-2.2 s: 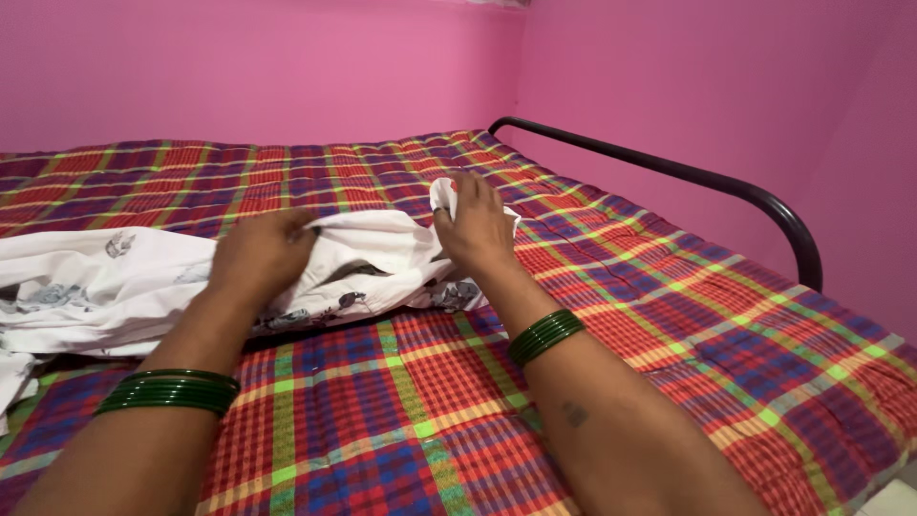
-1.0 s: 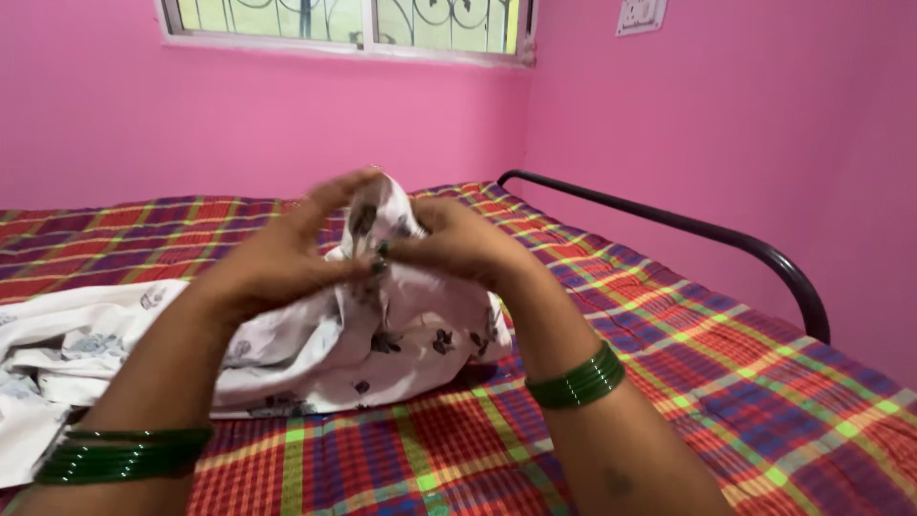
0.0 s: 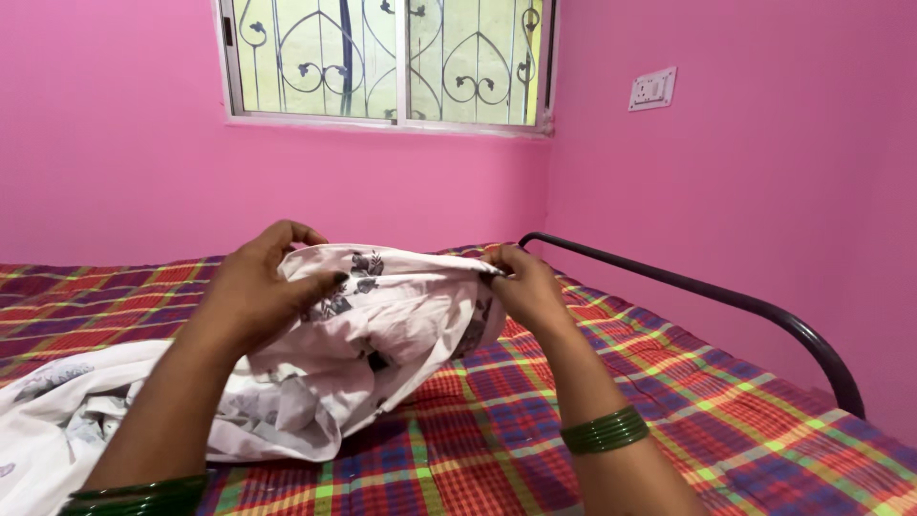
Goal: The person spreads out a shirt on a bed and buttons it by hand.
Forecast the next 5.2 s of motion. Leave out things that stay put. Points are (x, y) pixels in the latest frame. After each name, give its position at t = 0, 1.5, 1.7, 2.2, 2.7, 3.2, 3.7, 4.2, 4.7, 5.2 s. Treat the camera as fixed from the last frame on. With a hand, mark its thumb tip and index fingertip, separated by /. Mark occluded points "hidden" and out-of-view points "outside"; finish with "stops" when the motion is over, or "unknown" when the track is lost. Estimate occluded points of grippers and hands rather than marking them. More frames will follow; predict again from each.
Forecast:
white floral shirt: (308, 373) (285, 344) (310, 350) (475, 277) (360, 309) (386, 405) (371, 411) (381, 424) (364, 382) (360, 427)
left hand: (333, 274)/(313, 247) (187, 211)/(200, 188) (252, 237)/(248, 212) (253, 279)/(227, 270) (236, 219)/(235, 236) (187, 330)/(169, 332) (156, 414)/(129, 428) (128, 395)/(134, 368) (173, 370)/(144, 348) (266, 413)/(277, 398)
right hand: (491, 278)/(485, 266) (443, 327)/(458, 347) (457, 296)/(449, 333) (665, 160)/(634, 126) (462, 248)/(433, 205) outside outside outside (286, 479)/(273, 457) (334, 400)/(336, 377)

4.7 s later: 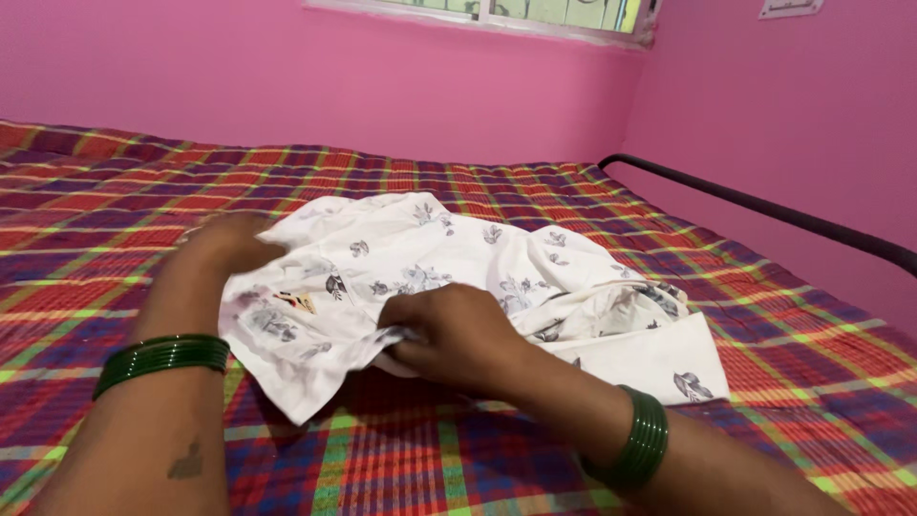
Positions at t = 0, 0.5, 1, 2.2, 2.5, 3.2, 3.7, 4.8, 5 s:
white floral shirt: (458, 280) (456, 317) (451, 312) (433, 322) (456, 300) (502, 342) (499, 355) (486, 365) (492, 353)
left hand: (291, 249)/(265, 228) (377, 291)/(384, 282) (306, 214)/(317, 219) (299, 300)/(313, 286) (307, 323)/(319, 310) (330, 303)/(350, 306) (410, 318)/(425, 311) (396, 292)/(377, 292) (332, 234)/(322, 230)
right hand: (399, 347)/(385, 328) (433, 291)/(434, 271) (481, 314)/(475, 294) (578, 317)/(579, 270) (707, 213)/(691, 192) (486, 324)/(481, 264) (475, 389)/(458, 392) (523, 330)/(535, 285) (561, 260)/(574, 268)

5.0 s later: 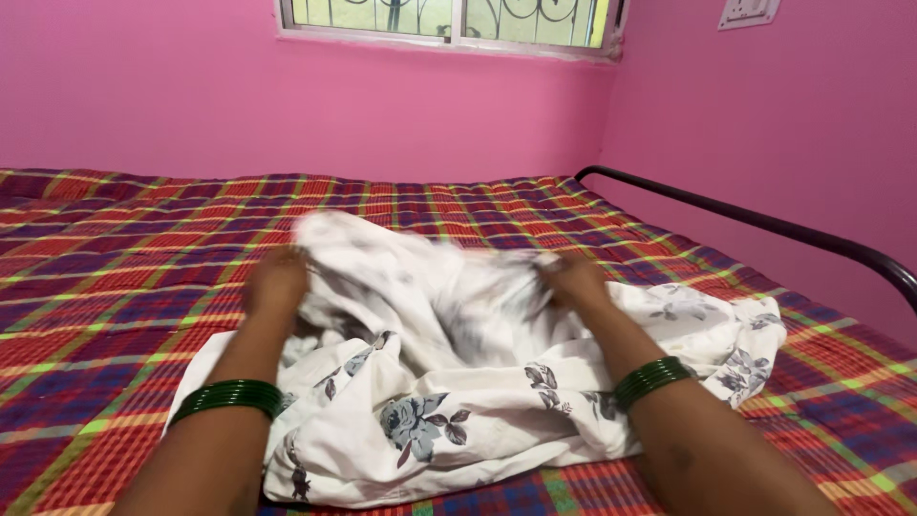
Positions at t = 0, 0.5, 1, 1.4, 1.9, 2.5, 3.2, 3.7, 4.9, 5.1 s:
white floral shirt: (473, 365) (483, 365) (471, 370) (477, 374) (485, 365) (496, 363) (500, 366) (509, 373) (516, 365) (515, 365)
left hand: (303, 257)/(293, 253) (297, 319)/(302, 322) (279, 320)/(305, 290) (328, 257)/(350, 215) (329, 320)/(335, 275) (307, 306)/(278, 234) (339, 267)/(339, 255) (404, 377)/(410, 355) (350, 266)/(368, 261) (363, 290)/(361, 274)
right hand: (535, 269)/(548, 276) (601, 306)/(619, 290) (501, 297)/(480, 257) (397, 335)/(399, 306) (557, 255)/(552, 250) (510, 338)/(488, 298) (509, 282)/(487, 238) (453, 291)/(446, 276) (450, 277)/(450, 279) (449, 278)/(446, 283)

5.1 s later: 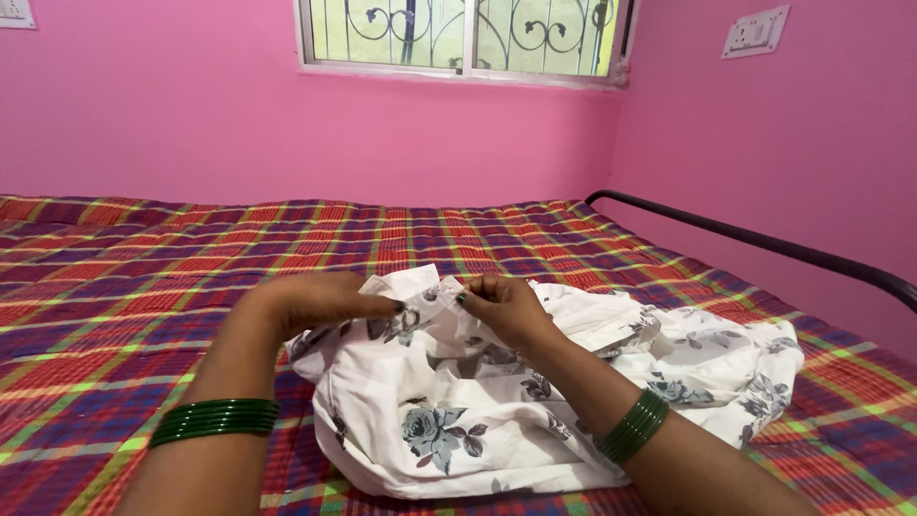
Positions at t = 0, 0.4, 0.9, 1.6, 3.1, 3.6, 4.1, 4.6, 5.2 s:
left hand: (383, 309)/(380, 294) (399, 318)/(386, 308) (427, 296)/(415, 294) (428, 290)/(414, 288) (443, 295)/(448, 278) (449, 287)/(440, 283) (449, 282)/(433, 283) (440, 289)/(428, 288) (435, 264)/(435, 274)
right hand: (464, 298)/(462, 302) (456, 298)/(450, 300) (454, 292)/(449, 296) (447, 294)/(441, 299) (454, 288)/(450, 288) (461, 288)/(461, 286) (457, 282)/(463, 284) (448, 284)/(448, 286) (456, 275)/(466, 264)

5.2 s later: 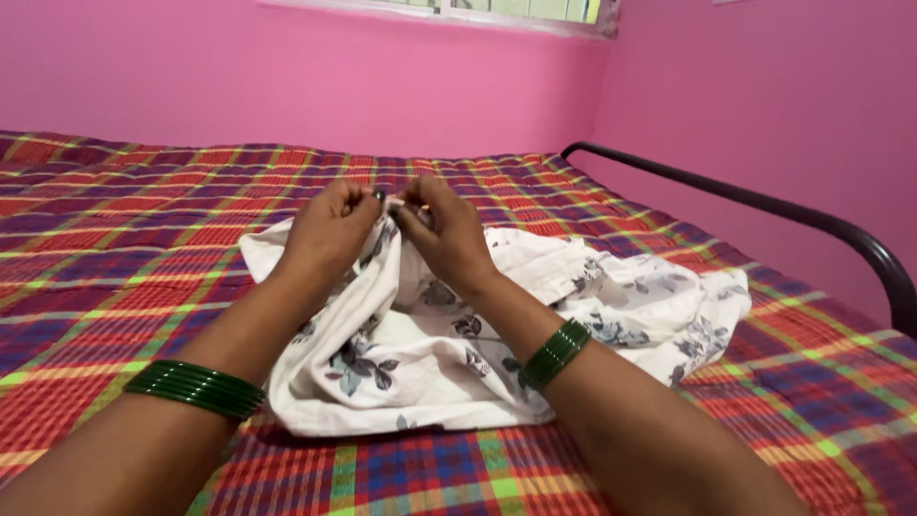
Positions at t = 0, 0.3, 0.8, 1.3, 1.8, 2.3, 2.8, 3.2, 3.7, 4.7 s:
white floral shirt: (487, 322) (480, 326) (485, 328) (469, 334) (465, 330) (463, 332) (465, 329) (459, 329) (465, 332) (471, 336)
left hand: (376, 198)/(376, 210) (364, 217)/(366, 232) (360, 208)/(355, 216) (288, 196)/(293, 207) (298, 220)/(305, 219) (299, 207)/(304, 212) (299, 188)/(306, 201) (316, 188)/(322, 197) (326, 201)/(326, 209) (354, 204)/(350, 207)
right hand: (398, 211)/(410, 200) (385, 228)/(400, 213) (372, 241)/(382, 214) (380, 276)/(383, 269) (457, 295)/(464, 290) (400, 283)/(398, 287) (392, 266)/(388, 276) (395, 244)/(413, 223) (380, 259)/(368, 250) (392, 241)/(372, 252)

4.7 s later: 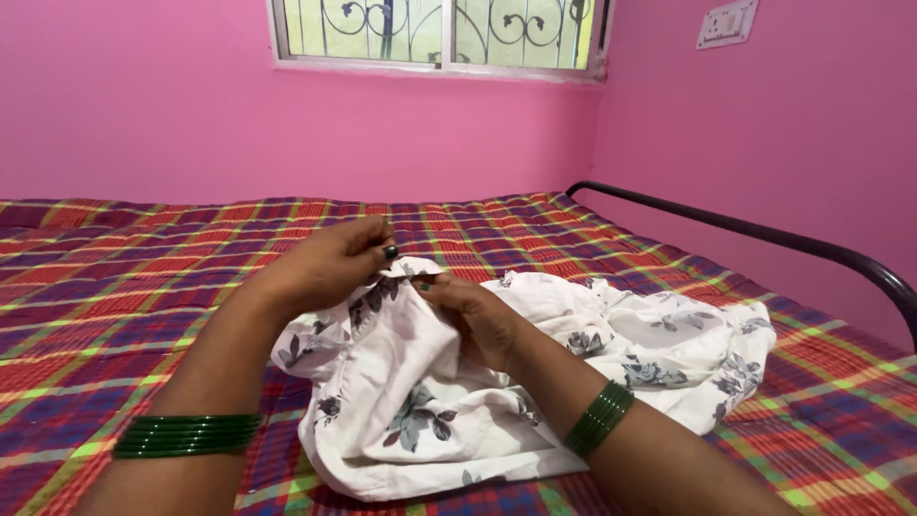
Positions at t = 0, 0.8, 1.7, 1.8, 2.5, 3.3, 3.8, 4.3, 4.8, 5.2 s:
left hand: (389, 255)/(384, 258) (371, 264)/(371, 261) (397, 292)/(391, 299) (395, 294)/(392, 300) (401, 302)/(405, 303) (411, 299)/(407, 300) (414, 298)/(413, 304) (419, 308)/(422, 305) (422, 307)/(419, 305) (425, 299)/(417, 296)
right hand: (424, 289)/(405, 300) (438, 320)/(423, 313) (422, 313)/(420, 300) (423, 313)/(420, 302) (423, 298)/(421, 296) (432, 301)/(432, 289) (433, 304)/(435, 294) (431, 310)/(429, 293) (436, 309)/(436, 308) (441, 303)/(444, 298)

